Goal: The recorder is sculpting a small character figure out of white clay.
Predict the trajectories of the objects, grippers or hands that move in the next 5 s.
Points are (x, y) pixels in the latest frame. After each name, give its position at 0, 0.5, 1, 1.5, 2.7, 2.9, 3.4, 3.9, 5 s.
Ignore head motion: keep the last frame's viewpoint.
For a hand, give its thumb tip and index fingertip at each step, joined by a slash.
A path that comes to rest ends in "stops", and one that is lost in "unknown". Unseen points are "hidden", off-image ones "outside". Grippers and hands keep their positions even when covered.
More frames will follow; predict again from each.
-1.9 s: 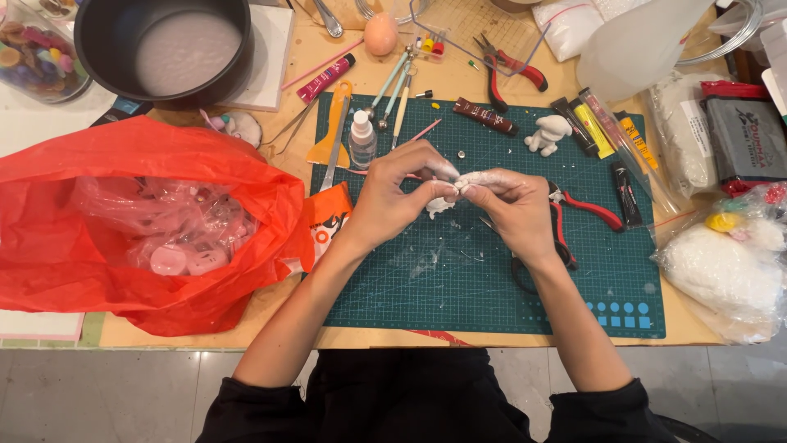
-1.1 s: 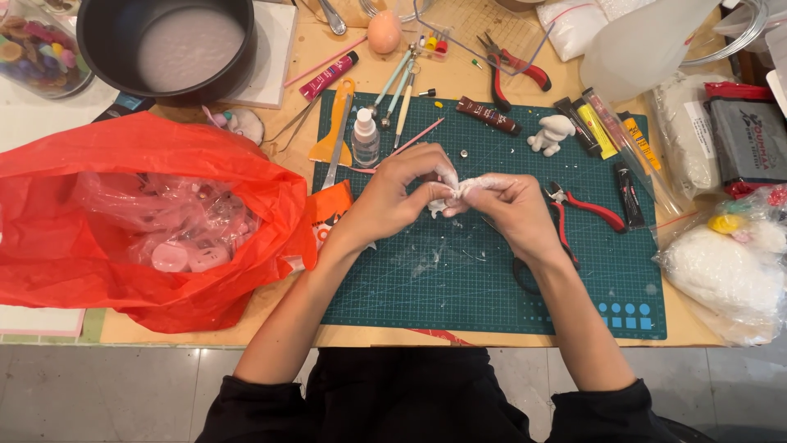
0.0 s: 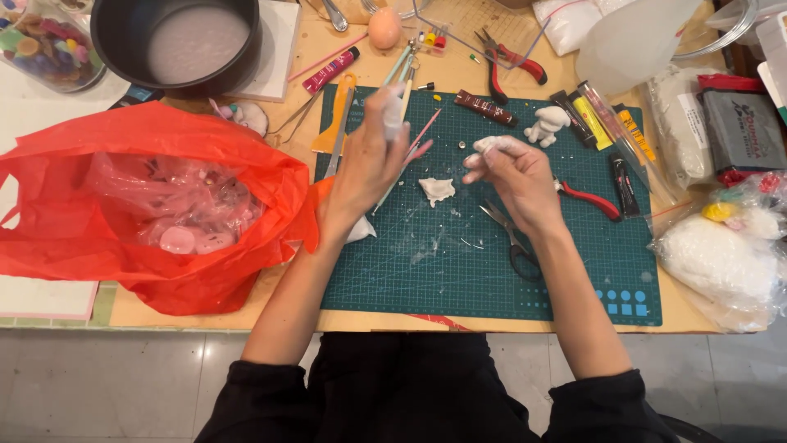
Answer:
small clear spray bottle: (390, 117) (359, 135) (404, 129) (434, 175) (392, 128) (361, 129) (369, 131) stops
small white clay piece being sculpted: (482, 145) (491, 142) (473, 154) (469, 160) (469, 161) (469, 161) (471, 169) (465, 189) (461, 183)
left hand: (406, 129)/(392, 86) (367, 98)/(339, 76) (425, 155)/(411, 80) (447, 198)/(464, 150) (413, 142)/(392, 82) (384, 130)/(365, 94) (453, 179)/(464, 166) (450, 186)/(454, 179) (442, 187)/(451, 178)
right hand: (491, 152)/(478, 150) (502, 145)/(487, 146) (482, 161)/(470, 161) (474, 168)/(463, 165) (474, 169)/(462, 164) (474, 169)/(463, 163) (477, 173)/(462, 174) (472, 192)/(460, 197) (472, 189)/(457, 189)

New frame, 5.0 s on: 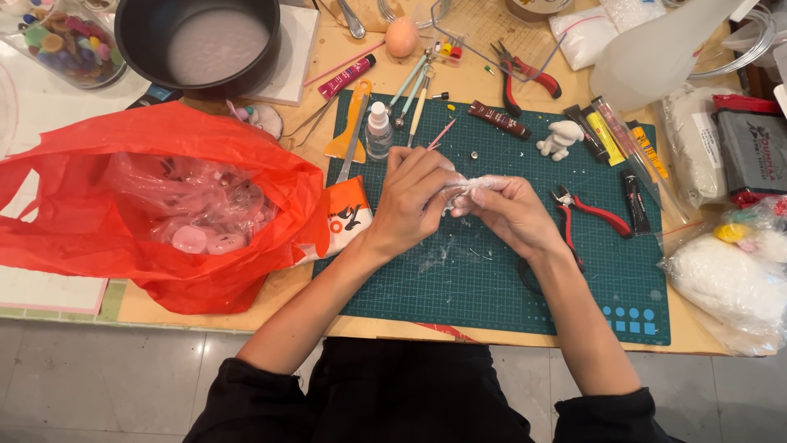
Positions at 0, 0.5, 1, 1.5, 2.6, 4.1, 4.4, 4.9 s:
right hand: (478, 193)/(462, 192) (480, 184)/(469, 180) (478, 190)/(470, 178) (476, 193)/(467, 185) (477, 193)/(461, 196) (480, 186)/(473, 177) stops

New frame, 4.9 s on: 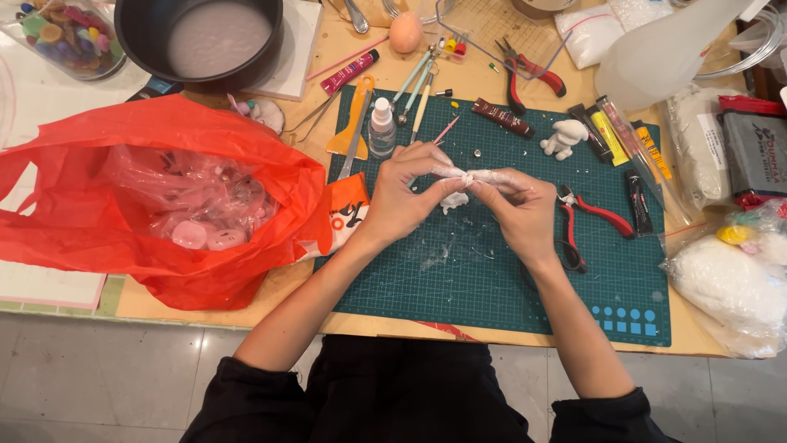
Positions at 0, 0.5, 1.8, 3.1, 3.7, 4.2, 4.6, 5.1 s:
small clear spray bottle: (381, 129) (381, 129) (381, 129) (381, 129) (381, 129) (432, 164) (445, 178) (433, 159)
small white clay piece being sculpted: (467, 178) (467, 178) (469, 180) (472, 176) (488, 159) (485, 159) (482, 163) (479, 162)
left hand: (462, 185)/(459, 178) (460, 182)/(459, 178) (452, 176)/(457, 178) (452, 173)/(456, 166) (405, 130)/(366, 83) (434, 189)/(467, 123) (455, 198)/(472, 146) (436, 173)/(456, 118)
right hand: (476, 187)/(472, 176) (474, 186)/(471, 177) (484, 179)/(469, 186) (482, 181)/(472, 179) (501, 165)/(488, 164) (495, 167)/(483, 164) (491, 167)/(477, 164) (489, 168)/(476, 167)

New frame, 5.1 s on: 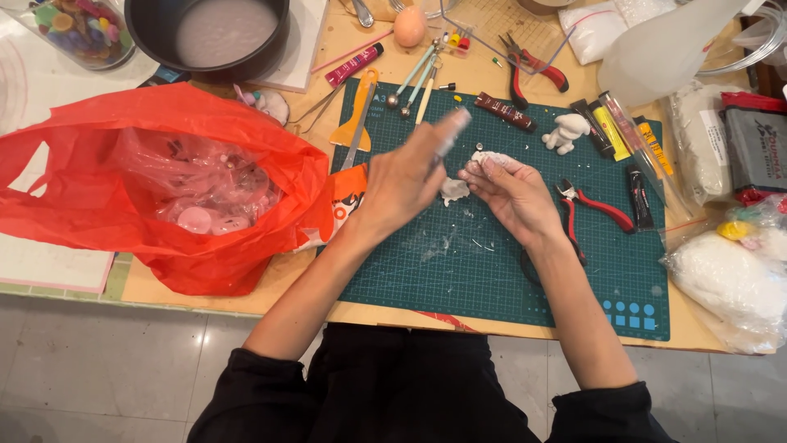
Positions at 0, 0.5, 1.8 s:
small clear spray bottle: (435, 153) (385, 128) (385, 128)
left hand: (438, 167)/(458, 113) (425, 129)/(395, 82) (477, 147)/(478, 156)

